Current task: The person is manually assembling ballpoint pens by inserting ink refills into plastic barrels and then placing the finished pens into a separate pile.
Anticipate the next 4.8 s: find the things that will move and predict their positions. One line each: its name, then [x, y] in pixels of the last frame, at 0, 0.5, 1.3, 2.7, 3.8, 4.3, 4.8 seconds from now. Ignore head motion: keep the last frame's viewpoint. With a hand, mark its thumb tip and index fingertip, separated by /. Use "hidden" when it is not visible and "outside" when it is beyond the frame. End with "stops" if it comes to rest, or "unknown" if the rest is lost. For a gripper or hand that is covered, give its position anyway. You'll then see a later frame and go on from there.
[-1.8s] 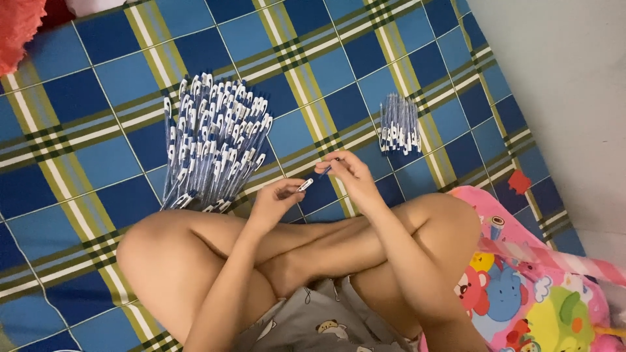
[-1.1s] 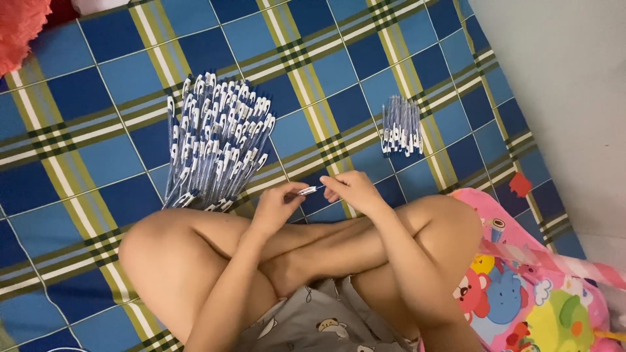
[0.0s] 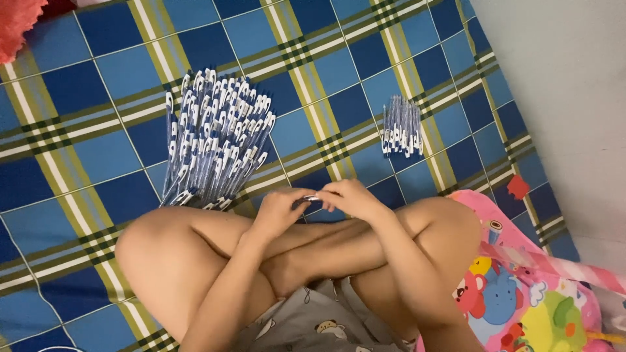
blue pen with white clip: [306, 198] [407, 135] hidden hidden hidden hidden hidden
blue pen with white clip: [252, 172] [254, 168] [291, 185] [291, 185] [266, 174] [271, 198] [273, 187]
left hand: [309, 202]/[317, 194] [263, 178]/[257, 167] [295, 190]/[296, 177] [298, 186]/[299, 174] [274, 176]/[275, 167] [274, 182]/[267, 162] [286, 186]/[282, 176]
right hand: [319, 193]/[321, 206] [402, 142]/[406, 146] [330, 176]/[326, 170] [339, 149]/[333, 150] [326, 157]/[321, 156] [328, 152]/[326, 163] [325, 152]/[325, 165]

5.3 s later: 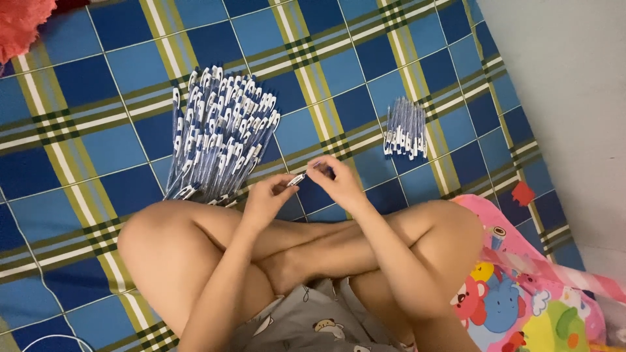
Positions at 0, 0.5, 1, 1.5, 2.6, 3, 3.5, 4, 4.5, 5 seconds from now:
blue pen with white clip: [287, 186] [295, 192] [305, 195] [303, 198] hidden hidden hidden hidden hidden hidden
blue pen with white clip: hidden hidden hidden hidden [277, 169] [299, 186] [297, 179] [286, 169] [270, 158] [270, 177]
left hand: [296, 188]/[296, 178] [303, 193]/[305, 182] [309, 195]/[313, 183] [307, 200]/[312, 193] [277, 182]/[279, 164] [303, 194]/[302, 179] [300, 182]/[304, 176] [288, 167]/[293, 167] [273, 158]/[277, 155] [275, 178]/[274, 161]
right hand: [308, 172]/[307, 165] [324, 157]/[315, 153] [321, 159]/[312, 153] [313, 192]/[319, 202] [369, 148]/[374, 143] [311, 167]/[314, 170] [334, 146]/[333, 151] [308, 167]/[300, 168] [319, 165]/[316, 160] [328, 153]/[324, 155]

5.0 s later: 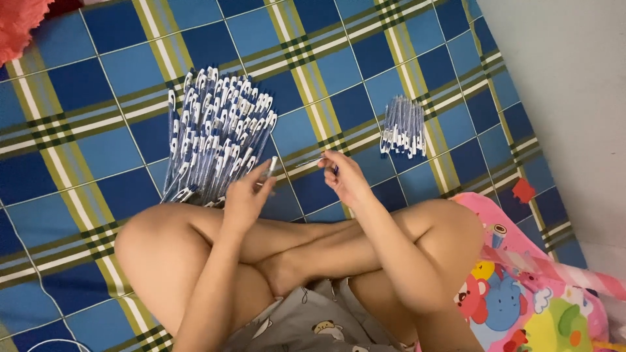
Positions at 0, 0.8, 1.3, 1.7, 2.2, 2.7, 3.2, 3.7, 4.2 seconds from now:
blue pen with white clip: [267, 178] [277, 184] [281, 183] [286, 186] [291, 187] [292, 187] [296, 191] [314, 176] [407, 134]
left hand: [273, 179]/[271, 162] [287, 186]/[285, 176] [287, 188]/[287, 178] [292, 191]/[292, 180] [297, 193]/[297, 182] [297, 193]/[297, 182] [299, 197]/[301, 188] [295, 190]/[299, 166] [247, 177]/[244, 179]
right hand: [326, 153]/[322, 154] [329, 148]/[326, 155] [304, 167]/[307, 163] [318, 155]/[312, 147] [320, 153]/[313, 147] [306, 164]/[302, 155] [303, 175]/[320, 191] [330, 185]/[334, 185] [404, 137]/[420, 138]

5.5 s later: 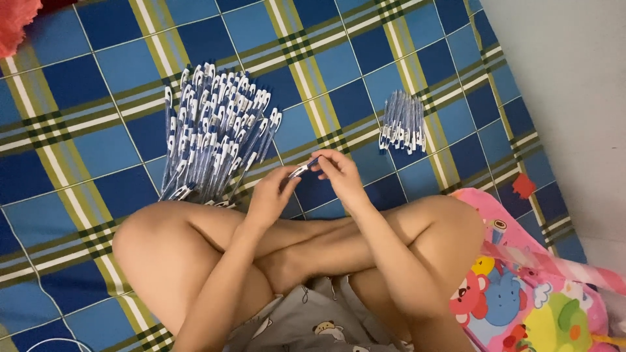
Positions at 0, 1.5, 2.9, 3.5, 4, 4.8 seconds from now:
blue pen with white clip: [291, 177] [255, 165] [282, 183] [287, 186] [291, 188] [295, 189]
left hand: [297, 178]/[300, 170] [257, 169]/[266, 156] [291, 188]/[295, 173] [293, 192]/[297, 176] [291, 194]/[300, 183] [299, 193]/[306, 185]
right hand: [322, 159]/[313, 156] [324, 153]/[318, 153] [301, 170]/[304, 159] [313, 158]/[307, 155] [309, 183]/[308, 193] [318, 190]/[316, 180]

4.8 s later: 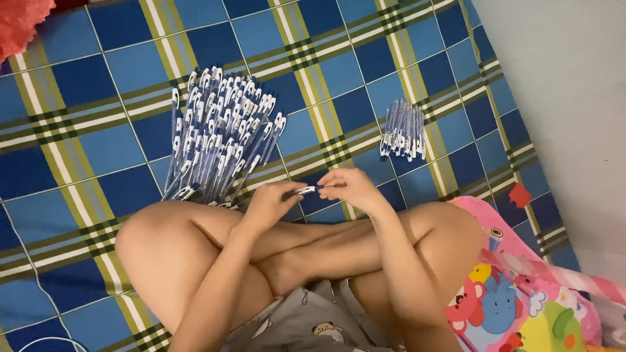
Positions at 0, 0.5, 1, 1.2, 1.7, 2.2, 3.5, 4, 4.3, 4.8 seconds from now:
blue pen with white clip: [298, 193] [300, 196] [371, 159] [406, 139] hidden hidden hidden hidden hidden hidden
blue pen with white clip: hidden hidden hidden hidden [252, 172] [290, 181] [269, 157] [255, 164] [278, 185] [280, 178]
left hand: [301, 196]/[309, 189] [301, 199]/[309, 193] [280, 176]/[275, 163] [256, 177]/[252, 173] [260, 174]/[254, 160] [292, 186]/[298, 170] [279, 157]/[284, 161] [260, 166]/[264, 157] [282, 177]/[280, 158] [285, 180]/[285, 172]
right hand: [321, 194]/[319, 184] [319, 192]/[314, 194] [374, 173]/[373, 177] [406, 153]/[410, 150] [365, 153]/[371, 157] [304, 163]/[306, 163] [299, 164]/[290, 168] [326, 145]/[321, 147] [329, 142]/[325, 153] [333, 139]/[325, 152]

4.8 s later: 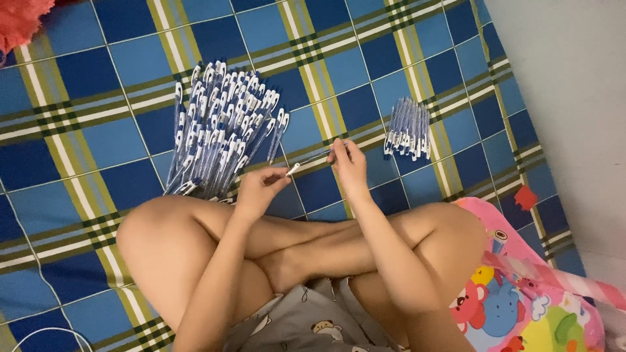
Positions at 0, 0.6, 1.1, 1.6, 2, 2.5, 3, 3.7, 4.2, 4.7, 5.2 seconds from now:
blue pen with white clip: [283, 177] [285, 178] [298, 184] [298, 185] [306, 190] [422, 139] hidden hidden hidden hidden hidden
blue pen with white clip: hidden hidden hidden hidden hidden [265, 142] [299, 156] [305, 170] [296, 167] [282, 150] [269, 162]
left hand: [288, 179]/[288, 170] [290, 180]/[291, 171] [303, 186]/[303, 177] [301, 187]/[305, 180] [307, 192]/[313, 187] [275, 158]/[268, 144] [293, 177]/[292, 168] [303, 176]/[308, 169] [299, 169]/[302, 164] [287, 153]/[291, 152] [272, 167]/[274, 155]
right hand: [337, 138]/[329, 152] [328, 146]/[315, 143] [316, 150]/[303, 151] [329, 174]/[316, 164] [323, 188]/[316, 185] [418, 152]/[422, 151] [359, 146]/[356, 145] [324, 152]/[322, 150] [329, 155]/[324, 151] [313, 158]/[308, 157] [331, 143]/[327, 146]

